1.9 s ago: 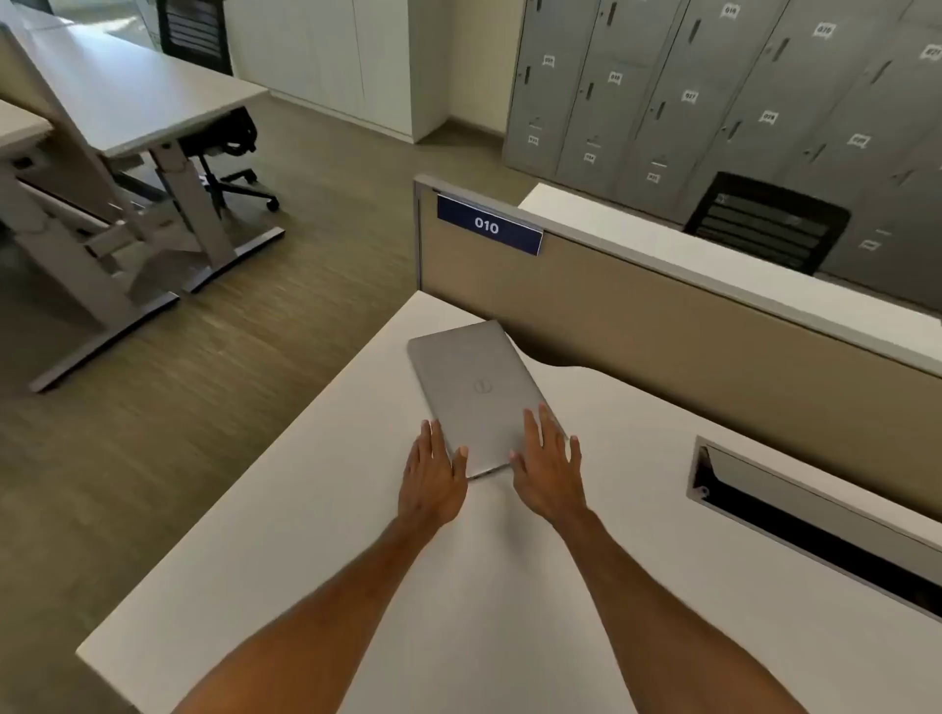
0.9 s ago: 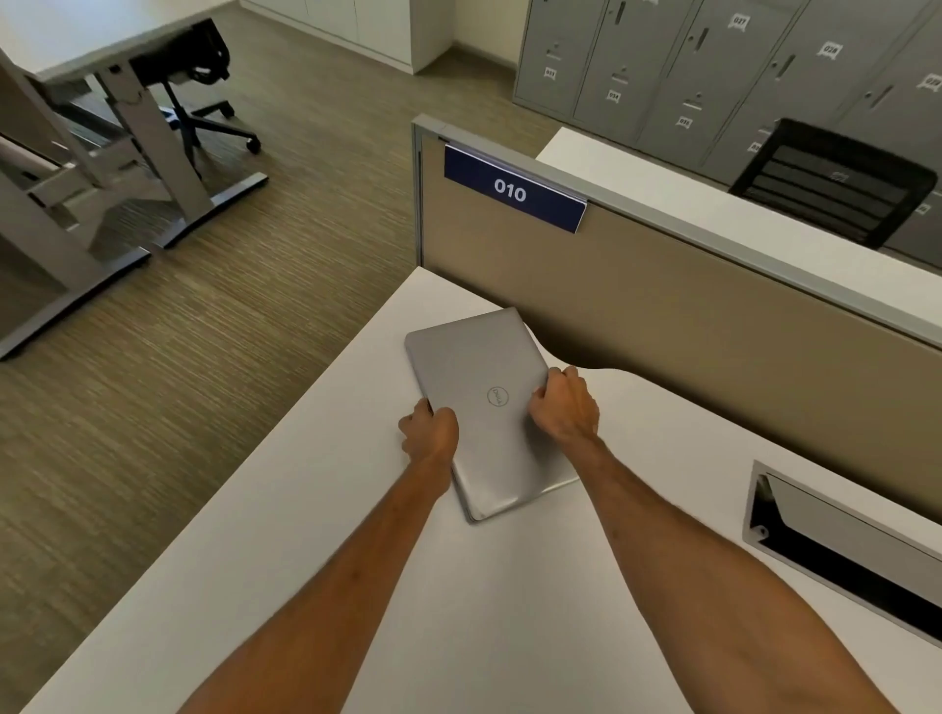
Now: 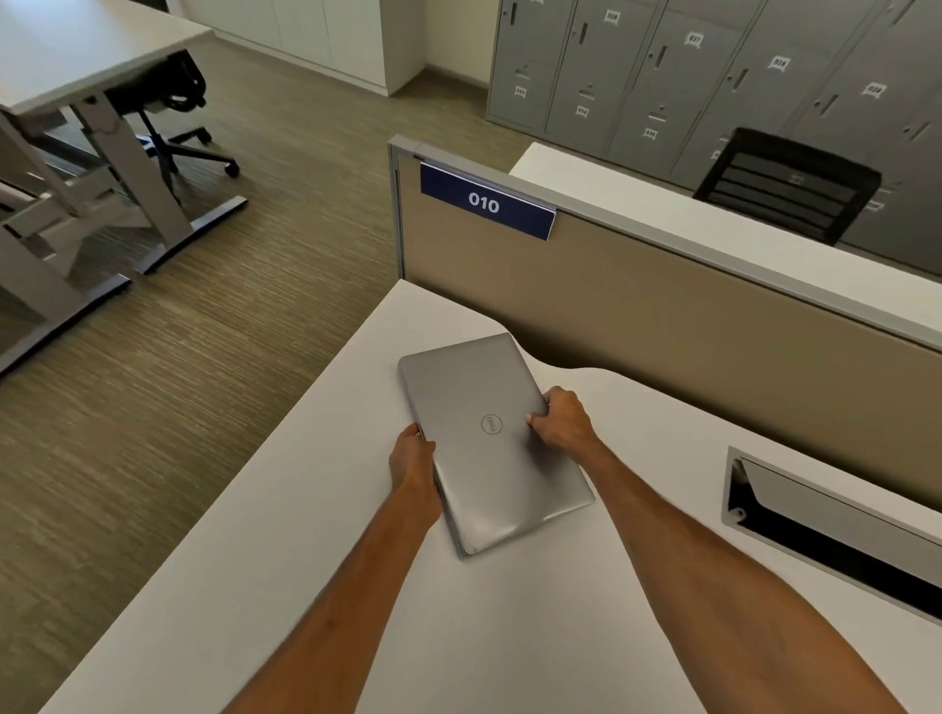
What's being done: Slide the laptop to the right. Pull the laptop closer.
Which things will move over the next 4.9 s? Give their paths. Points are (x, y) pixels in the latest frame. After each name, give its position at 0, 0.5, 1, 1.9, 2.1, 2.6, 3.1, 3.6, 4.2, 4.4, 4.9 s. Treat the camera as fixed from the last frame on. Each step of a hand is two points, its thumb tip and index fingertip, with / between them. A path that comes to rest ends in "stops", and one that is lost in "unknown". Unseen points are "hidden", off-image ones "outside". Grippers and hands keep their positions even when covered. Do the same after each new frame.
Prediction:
silver Dell laptop: (492, 428) (530, 504) (617, 649) outside outside outside outside outside outside outside outside
left hand: (434, 450)/(442, 430) (465, 531)/(474, 500) (540, 684)/(522, 628) outside outside outside outside outside outside outside outside
right hand: (526, 416)/(545, 407) (566, 479)/(588, 464) (647, 604)/(666, 583) outside outside outside outside outside outside outside outside

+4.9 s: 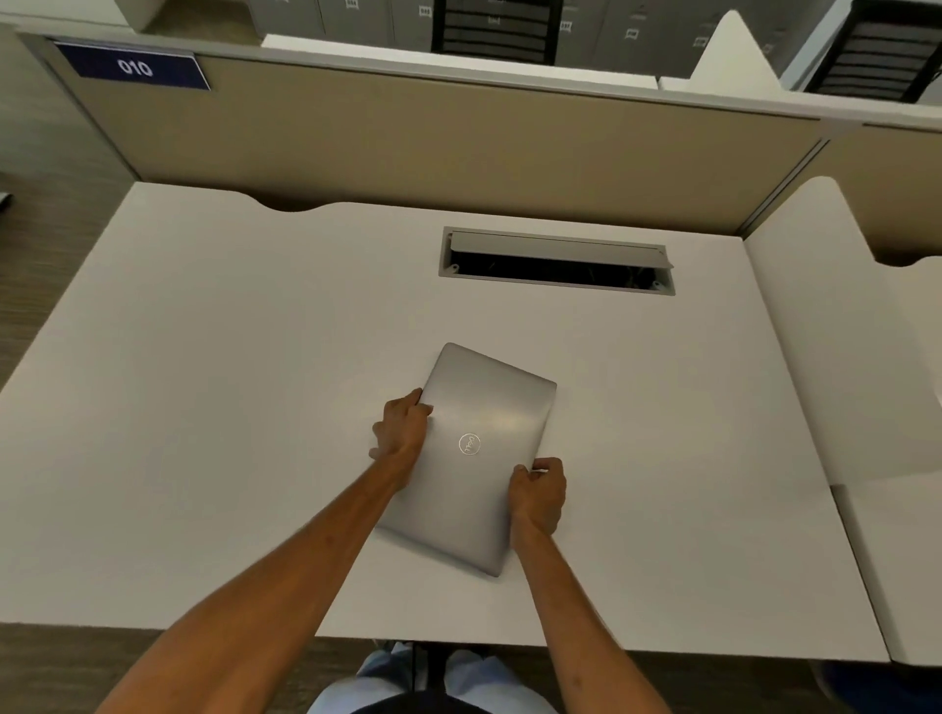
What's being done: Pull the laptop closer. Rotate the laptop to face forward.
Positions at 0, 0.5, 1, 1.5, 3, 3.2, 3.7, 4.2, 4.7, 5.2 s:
silver Dell laptop: (469, 448) (467, 448) (467, 448) (467, 448) (466, 446) (466, 450) (470, 464) (470, 474) stops
left hand: (423, 408)/(419, 388) (421, 421)/(403, 402) (362, 527)/(334, 528) (415, 517)/(398, 515) (386, 470)/(362, 457) (381, 455)/(378, 447) (383, 436)/(382, 434) (370, 450)/(378, 450) (371, 447)/(382, 447) (372, 441)/(384, 445)
right hand: (523, 472)/(531, 469) (521, 469)/(539, 460) (513, 388)/(511, 370) (505, 367)/(500, 366) (542, 400)/(539, 391) (552, 421)/(552, 410) (567, 466)/(568, 455) (562, 480)/(568, 476) stops

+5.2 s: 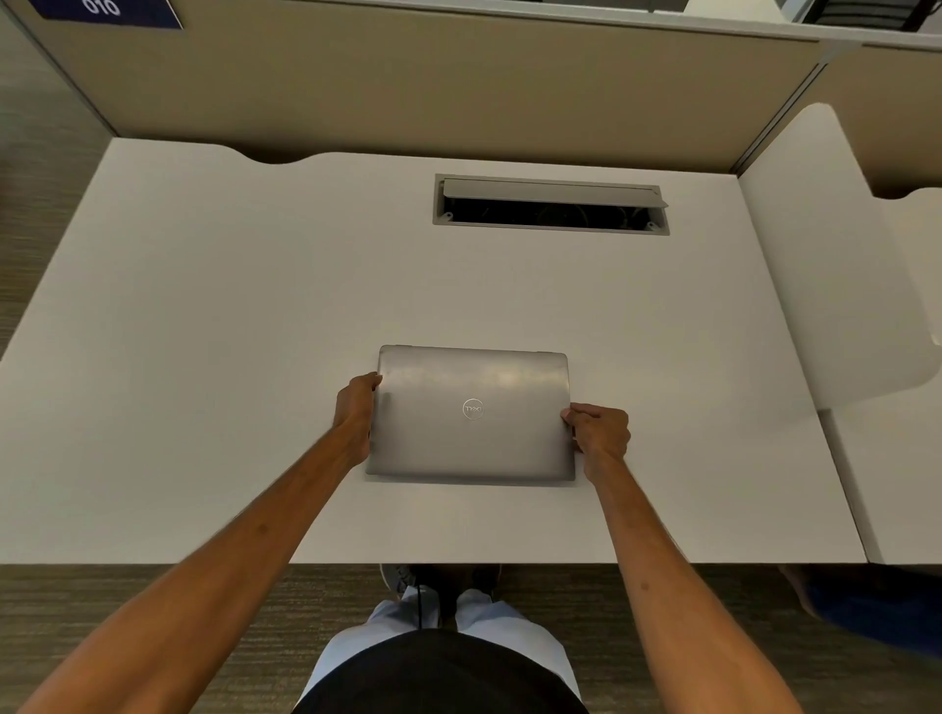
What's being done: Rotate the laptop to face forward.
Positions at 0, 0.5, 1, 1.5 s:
left hand: (377, 383)/(388, 389) (384, 380)/(387, 383) (440, 414)/(426, 367) (445, 381)/(434, 338)
right hand: (560, 413)/(569, 409) (560, 414)/(568, 407) (545, 418)/(553, 379) (483, 380)/(502, 344)

